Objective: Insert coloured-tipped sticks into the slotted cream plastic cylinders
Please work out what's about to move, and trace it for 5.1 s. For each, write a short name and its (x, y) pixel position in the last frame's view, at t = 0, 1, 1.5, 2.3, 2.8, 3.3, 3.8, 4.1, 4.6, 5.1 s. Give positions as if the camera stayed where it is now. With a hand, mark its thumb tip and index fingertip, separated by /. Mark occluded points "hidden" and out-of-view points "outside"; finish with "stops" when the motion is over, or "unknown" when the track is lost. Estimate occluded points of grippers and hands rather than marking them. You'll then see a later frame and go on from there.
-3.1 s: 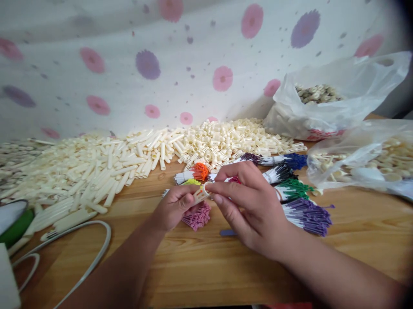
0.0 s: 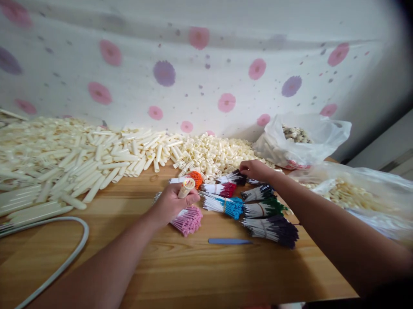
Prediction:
slotted cream plastic cylinder: (186, 188) (238, 194) (237, 203) (242, 215) (257, 210) (253, 201) (251, 202) (251, 198) (211, 181) (219, 186)
dark maroon-tipped stick: hidden (258, 196) (259, 202) (301, 228) (276, 210) hidden hidden hidden hidden hidden
left hand: (200, 197)/(195, 201) (253, 205)/(249, 209) (249, 208)/(247, 206) (254, 211)/(251, 216) (253, 214)/(253, 202) (247, 206)/(242, 198) (246, 205)/(241, 198) (244, 203)/(239, 196) (222, 183)/(219, 185) unknown
right hand: (243, 172)/(241, 173) (264, 201)/(255, 186) (267, 200)/(264, 200) (328, 246)/(316, 249) (282, 212)/(280, 215) (271, 201)/(270, 207) (265, 200)/(267, 204) (269, 200)/(268, 206) (239, 185)/(234, 187) (231, 187)/(230, 189)

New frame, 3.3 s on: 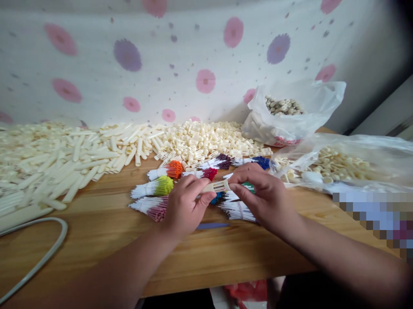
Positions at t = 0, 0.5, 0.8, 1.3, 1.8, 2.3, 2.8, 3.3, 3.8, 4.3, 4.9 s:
slotted cream plastic cylinder: (217, 186) (217, 187) (217, 183) (182, 170) (189, 174) (198, 179) (198, 186) (201, 193) (196, 184) (206, 196) (211, 205)
red-tipped stick: hidden hidden hidden hidden hidden (216, 199) (215, 204) (218, 215) (232, 195) (231, 204) (228, 220)
left hand: (213, 192)/(211, 184) (213, 191)/(212, 184) (211, 189)/(210, 183) (193, 171)/(192, 173) unknown
right hand: (232, 185)/(231, 191) (228, 184)/(231, 188) (229, 184)/(230, 190) (215, 171)/(211, 173) (209, 174)/(210, 175) (236, 185)/(236, 190) (232, 191)/(225, 186) (230, 205)/(227, 204) (241, 192)/(245, 192) unknown

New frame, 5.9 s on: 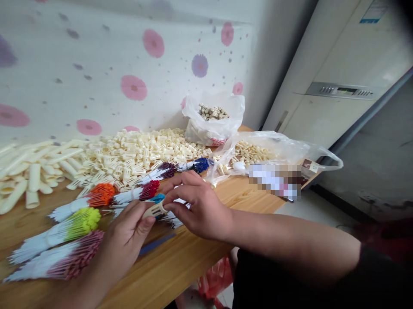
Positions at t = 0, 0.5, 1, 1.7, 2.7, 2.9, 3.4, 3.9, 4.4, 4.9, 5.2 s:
slotted cream plastic cylinder: (156, 210) (157, 205) (156, 207) (160, 207) (147, 196) (149, 197) (152, 198) (125, 192) (137, 212) (131, 215) (124, 247)
smartphone: (274, 181) (274, 181) (274, 181) (266, 179) (219, 201) outside hidden hidden hidden hidden hidden
left hand: (154, 215)/(156, 215) (153, 214)/(159, 211) (153, 214)/(161, 209) (156, 215)/(159, 214) (144, 206)/(154, 211) unknown
right hand: (165, 205)/(163, 212) (229, 183)/(232, 186) (228, 159)/(227, 159) (274, 192)/(275, 175) (234, 240)/(225, 184) unknown

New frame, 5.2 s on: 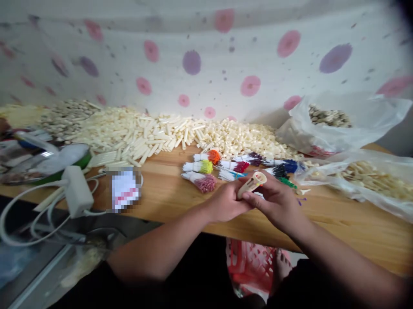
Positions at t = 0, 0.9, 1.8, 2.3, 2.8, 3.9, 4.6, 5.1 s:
slotted cream plastic cylinder: (252, 184) (302, 190) (251, 167) (230, 174) (236, 179) (244, 186) (245, 186) (235, 176)
blue tweezers: (237, 202) (237, 202) (237, 202) (229, 203) (316, 200) (291, 199) (295, 200) (239, 227)
left hand: (262, 207)/(262, 193) (142, 176)/(125, 172) (260, 179)/(262, 170) (244, 173)/(236, 180) (250, 181)/(241, 186) (252, 186)/(247, 190) (257, 189)/(247, 192) (246, 177)/(234, 182)
right hand: (244, 196)/(242, 193) (292, 199)/(290, 192) (259, 180)/(256, 169) (245, 204)/(243, 207) (280, 199)/(281, 196) (272, 190)/(268, 188) (274, 191)/(270, 189) (238, 210)/(239, 215)

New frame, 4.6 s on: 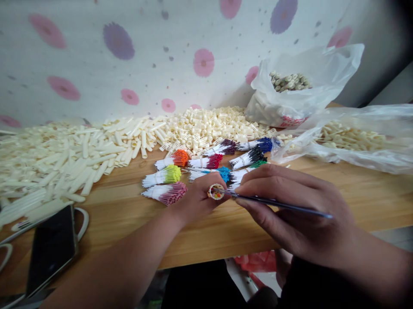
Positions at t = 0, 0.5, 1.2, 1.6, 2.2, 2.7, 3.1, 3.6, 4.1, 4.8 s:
slotted cream plastic cylinder: (216, 191) (202, 181) (196, 183) (195, 180) (199, 173) (202, 168) (203, 168) (209, 179) (204, 181) (208, 188)
light blue-tipped stick: hidden hidden hidden hidden hidden hidden hidden (228, 193) (225, 188) (258, 208)
blue tweezers: (279, 204) (222, 245) (210, 220) stops
left hand: (231, 193)/(222, 198) (216, 178)/(204, 189) (211, 176)/(196, 188) (209, 174)/(194, 187) (214, 173)/(212, 180) (200, 174)/(208, 169) (199, 175)/(207, 171) (222, 182)/(222, 182) (228, 187)/(224, 197) (222, 183)/(220, 189)
right hand: (246, 203)/(239, 203) (214, 227)/(218, 232) (228, 150)/(227, 153) (223, 147)/(222, 149) (221, 178)/(223, 177) (217, 176)/(217, 176) (219, 176)/(219, 178) (253, 186)/(254, 192) (241, 185)/(233, 177) (302, 240)/(293, 234)

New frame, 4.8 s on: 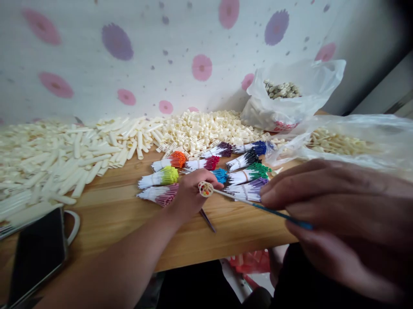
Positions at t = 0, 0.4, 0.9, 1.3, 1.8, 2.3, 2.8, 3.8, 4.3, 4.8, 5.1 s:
slotted cream plastic cylinder: (205, 189) (207, 191) (217, 185) (221, 185) (219, 179) (233, 211) (238, 215) (217, 191) (214, 191) (215, 196) (217, 197)
light blue-tipped stick: (255, 205) (225, 197) (228, 190) hidden hidden hidden hidden hidden hidden hidden hidden
purple-tipped stick: hidden hidden hidden hidden hidden hidden hidden (244, 192) (238, 196) (279, 206) (253, 210)
left hand: (219, 184)/(217, 190) (219, 187)/(217, 195) (224, 193)/(222, 182) (224, 190)/(223, 182) (222, 185)/(216, 185) (229, 200)/(241, 198) (224, 204)/(244, 202) (237, 199)/(231, 207) (236, 198)/(234, 208) (231, 192)/(230, 199) (231, 193)/(232, 200)
right hand: (293, 234)/(286, 226) (237, 209)/(228, 217) (235, 189)/(230, 193) (233, 184)/(229, 188) (255, 170)/(246, 173) (264, 189)/(263, 192) (260, 187)/(260, 190) (251, 192)/(248, 191) (247, 192)/(243, 193) (315, 236)/(305, 224) (275, 228)/(259, 230)

